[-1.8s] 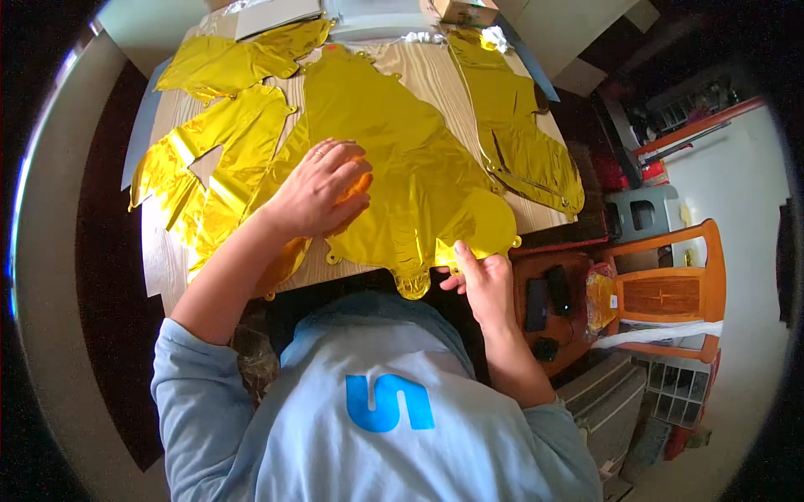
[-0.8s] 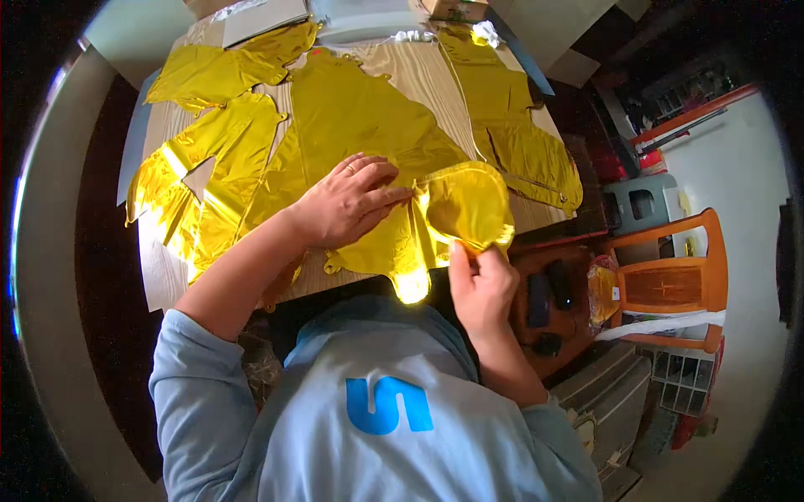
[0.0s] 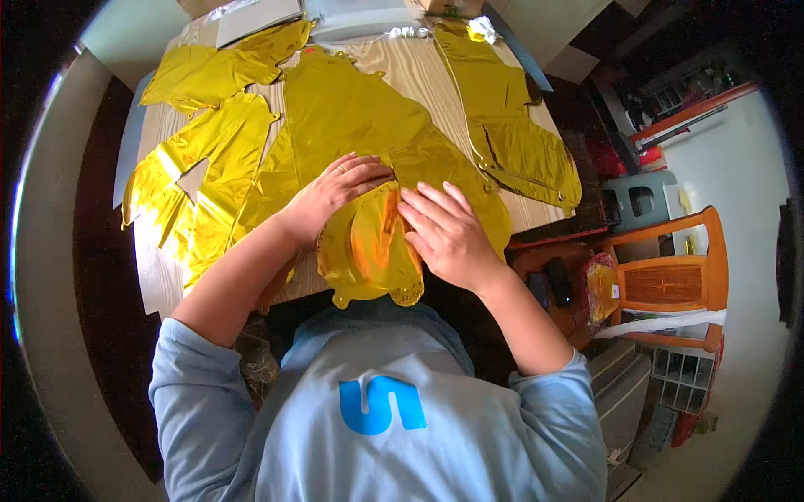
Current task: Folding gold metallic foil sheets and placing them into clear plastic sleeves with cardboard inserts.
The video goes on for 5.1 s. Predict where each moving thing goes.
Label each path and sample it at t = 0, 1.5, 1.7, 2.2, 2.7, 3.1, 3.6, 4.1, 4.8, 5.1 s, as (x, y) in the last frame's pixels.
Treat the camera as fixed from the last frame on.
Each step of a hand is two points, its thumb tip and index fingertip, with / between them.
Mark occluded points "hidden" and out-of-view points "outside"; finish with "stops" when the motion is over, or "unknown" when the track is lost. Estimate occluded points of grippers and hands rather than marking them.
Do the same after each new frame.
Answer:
gold foil balloon sheet: (374, 146) (373, 150) (372, 146) (379, 145) (359, 156) (361, 154) (362, 159) (363, 158) (353, 163) (355, 165)
left hand: (365, 219)/(392, 178) (380, 210)/(401, 189) (379, 202)/(395, 175) (358, 171)/(364, 150) (360, 172)/(366, 149) (361, 174)/(368, 148) (359, 174)/(367, 149) (344, 161)/(348, 138) (317, 167)/(309, 140) (319, 169)/(312, 144)
right hand: (412, 234)/(403, 206) (426, 274)/(415, 256) (426, 271)/(414, 257) (421, 119)/(436, 114) (373, 111)/(374, 102) (382, 137)/(372, 110) (381, 136)/(369, 114) (381, 138)/(367, 113) (380, 140)/(366, 113) (376, 143)/(363, 114)

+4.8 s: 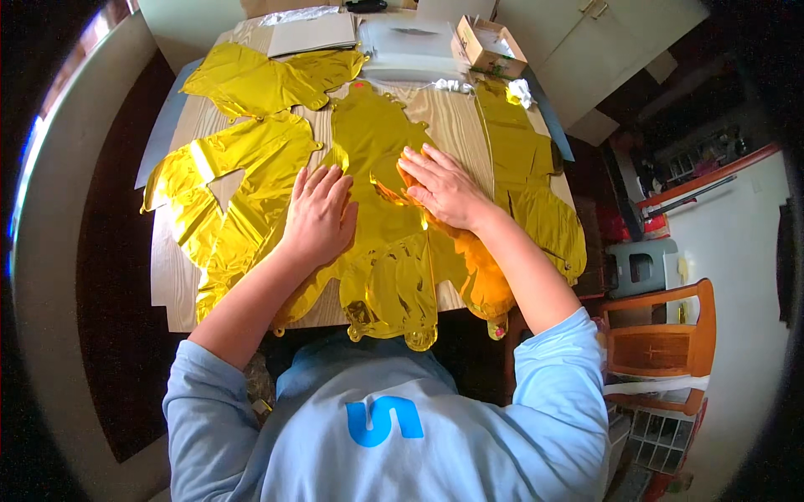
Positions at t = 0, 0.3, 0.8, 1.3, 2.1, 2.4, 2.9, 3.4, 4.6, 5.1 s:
gold foil balloon sheet: (383, 207) (385, 209) (395, 209) (399, 207) (394, 204) (390, 203) (378, 210) (389, 217) stops
left hand: (350, 204)/(347, 177) (351, 206)/(349, 181) (386, 205)/(393, 177) (385, 208)/(391, 183) (402, 161)/(413, 144) (373, 169)/(380, 131) (324, 249)/(320, 206) (367, 237)/(370, 190) (354, 245)/(378, 203) (353, 248)/(382, 203)
right hand: (412, 189)/(403, 160) (408, 191)/(400, 160) (408, 189)/(401, 157) (424, 210)/(414, 185) (422, 214)/(416, 193) (423, 211)/(417, 190) (433, 215)/(430, 193) (436, 212)/(428, 190) (394, 308)/(398, 296) (420, 223)/(426, 186)

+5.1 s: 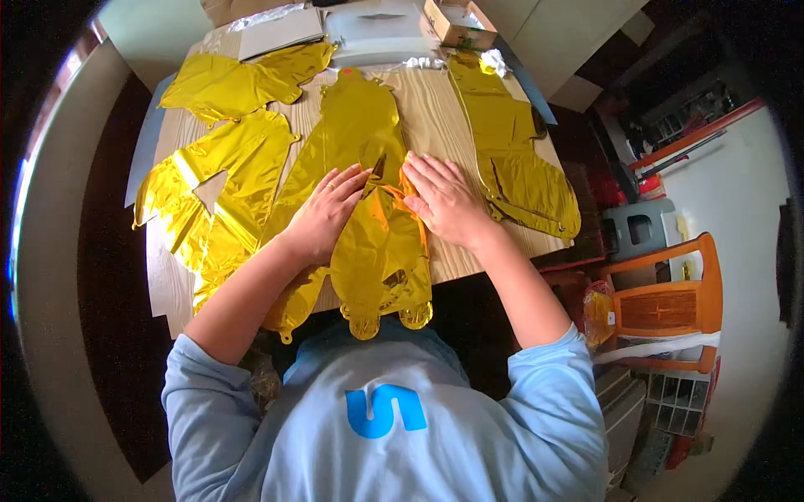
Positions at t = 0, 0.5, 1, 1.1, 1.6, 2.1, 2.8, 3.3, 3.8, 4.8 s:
gold foil balloon sheet: (374, 198) (380, 199) (369, 205) (370, 206) (371, 195) (351, 207) (353, 209) (365, 205) (372, 204) (375, 205)
left hand: (342, 233)/(365, 184) (372, 158)/(386, 141) (400, 157)/(406, 140) (404, 161)/(407, 140) (405, 131)/(389, 84) (297, 323)/(306, 338) (303, 299)/(304, 301) (325, 247)/(331, 213) (341, 240)/(338, 193) (348, 274)/(337, 188)
right hand: (405, 199)/(408, 163) (406, 201)/(408, 164) (410, 232)/(408, 187) (413, 248)/(410, 200) (422, 292)/(416, 238) (413, 257)/(410, 222) (401, 233)/(398, 194) (407, 222)/(398, 192) (359, 298)/(351, 272) (416, 262)/(413, 237)

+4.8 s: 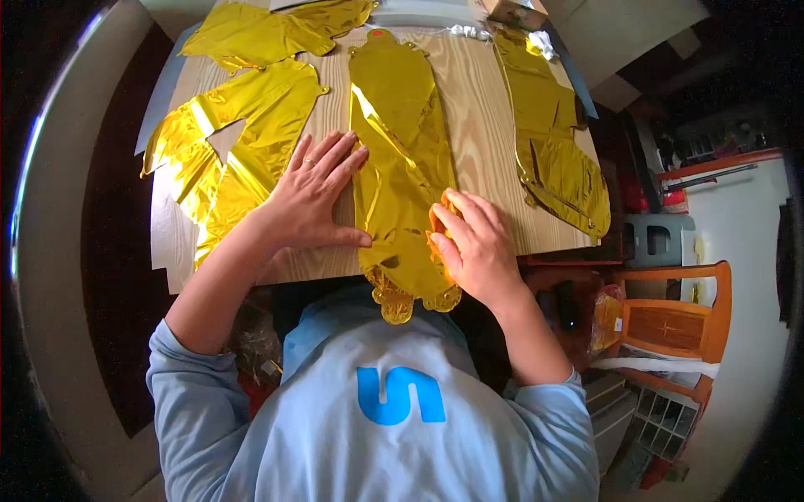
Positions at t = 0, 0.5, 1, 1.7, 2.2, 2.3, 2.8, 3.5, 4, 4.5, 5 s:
left hand: (364, 240)/(362, 147) (359, 227)/(359, 144) (359, 216)/(359, 142) unknown
right hand: (438, 236)/(439, 209) (363, 265)/(361, 231) (420, 255)/(426, 245) (353, 263)/(359, 231) (369, 241)/(372, 210) (369, 241)/(372, 210) (356, 239)/(360, 206) (357, 247)/(357, 206) (414, 210)/(414, 168) (364, 266)/(358, 224) (361, 272)/(357, 236)

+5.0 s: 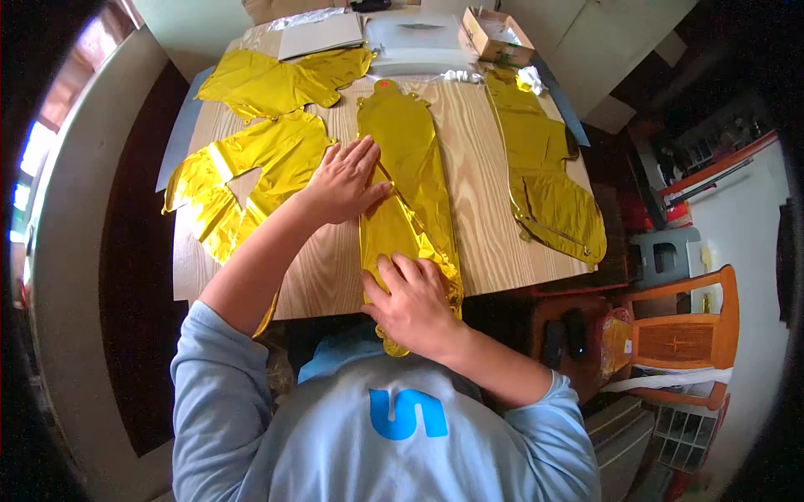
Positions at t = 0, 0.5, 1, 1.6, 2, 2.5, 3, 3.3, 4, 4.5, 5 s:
gold foil balloon sheet: (406, 211) (401, 204) (408, 196) (408, 190) (411, 189) (411, 187) (413, 185) (410, 187) (407, 190) (412, 203) (412, 203)
cardboard insert printed FALL: (320, 35) (320, 35) (320, 35) (320, 35) (324, 36) (320, 33) (325, 35) (325, 34) (322, 30) (313, 13) (552, 131)
left hand: (385, 188)/(373, 144) (387, 235)/(375, 179) (402, 241)/(384, 184) (281, 66)/(272, 54) (303, 63)/(300, 52) (284, 60)/(286, 42) (291, 67)/(288, 68) (293, 66)/(289, 67) (287, 57)/(290, 54) (306, 52)/(318, 40) (392, 275)/(401, 248)
right hand: (371, 309)/(367, 276) (398, 252)/(407, 199) (416, 242)/(425, 192) (429, 242)/(432, 199) (432, 249)/(437, 207) (431, 247)/(435, 205) (431, 245)/(436, 205) (431, 247)/(436, 207) (431, 247)/(435, 206) (473, 202)/(465, 178) (560, 190)/(554, 218)

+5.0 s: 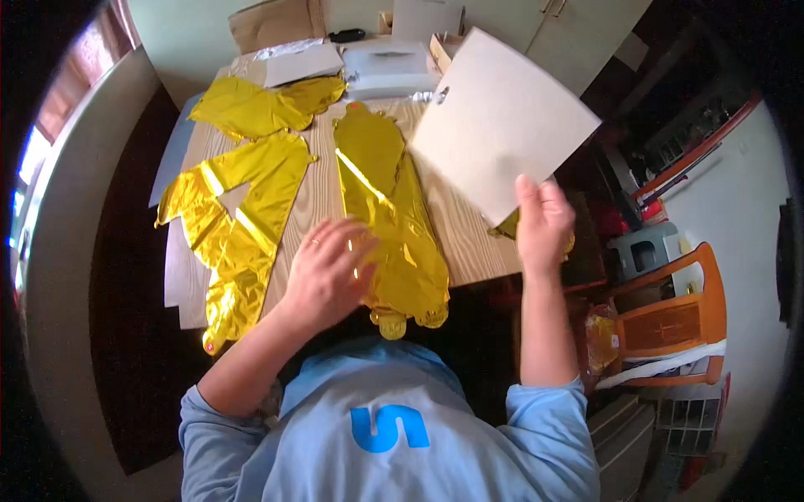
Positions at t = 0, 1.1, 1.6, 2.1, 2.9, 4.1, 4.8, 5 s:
gold foil balloon sheet: (387, 213) (397, 298) (402, 311) (407, 318) (385, 261) (382, 229) (375, 224) (369, 224)
cardboard insert printed FALL: (502, 128) (382, 231) (388, 243) (383, 251) (337, 261) (435, 233) (421, 227) (418, 224)
left hand: (370, 267)/(377, 240) (343, 311)/(364, 268) (353, 305)/(362, 282) (354, 311)/(361, 297) (351, 317)/(351, 302) (349, 308)/(363, 287) (325, 305)/(348, 278) (319, 292)/(332, 238)
right hand: (514, 176)/(512, 202) (433, 313)/(426, 303) (445, 302)/(436, 288) (443, 289)/(435, 275) (403, 300)/(398, 281) (418, 279)/(403, 290) (372, 324)/(360, 291) (370, 326)/(355, 294)

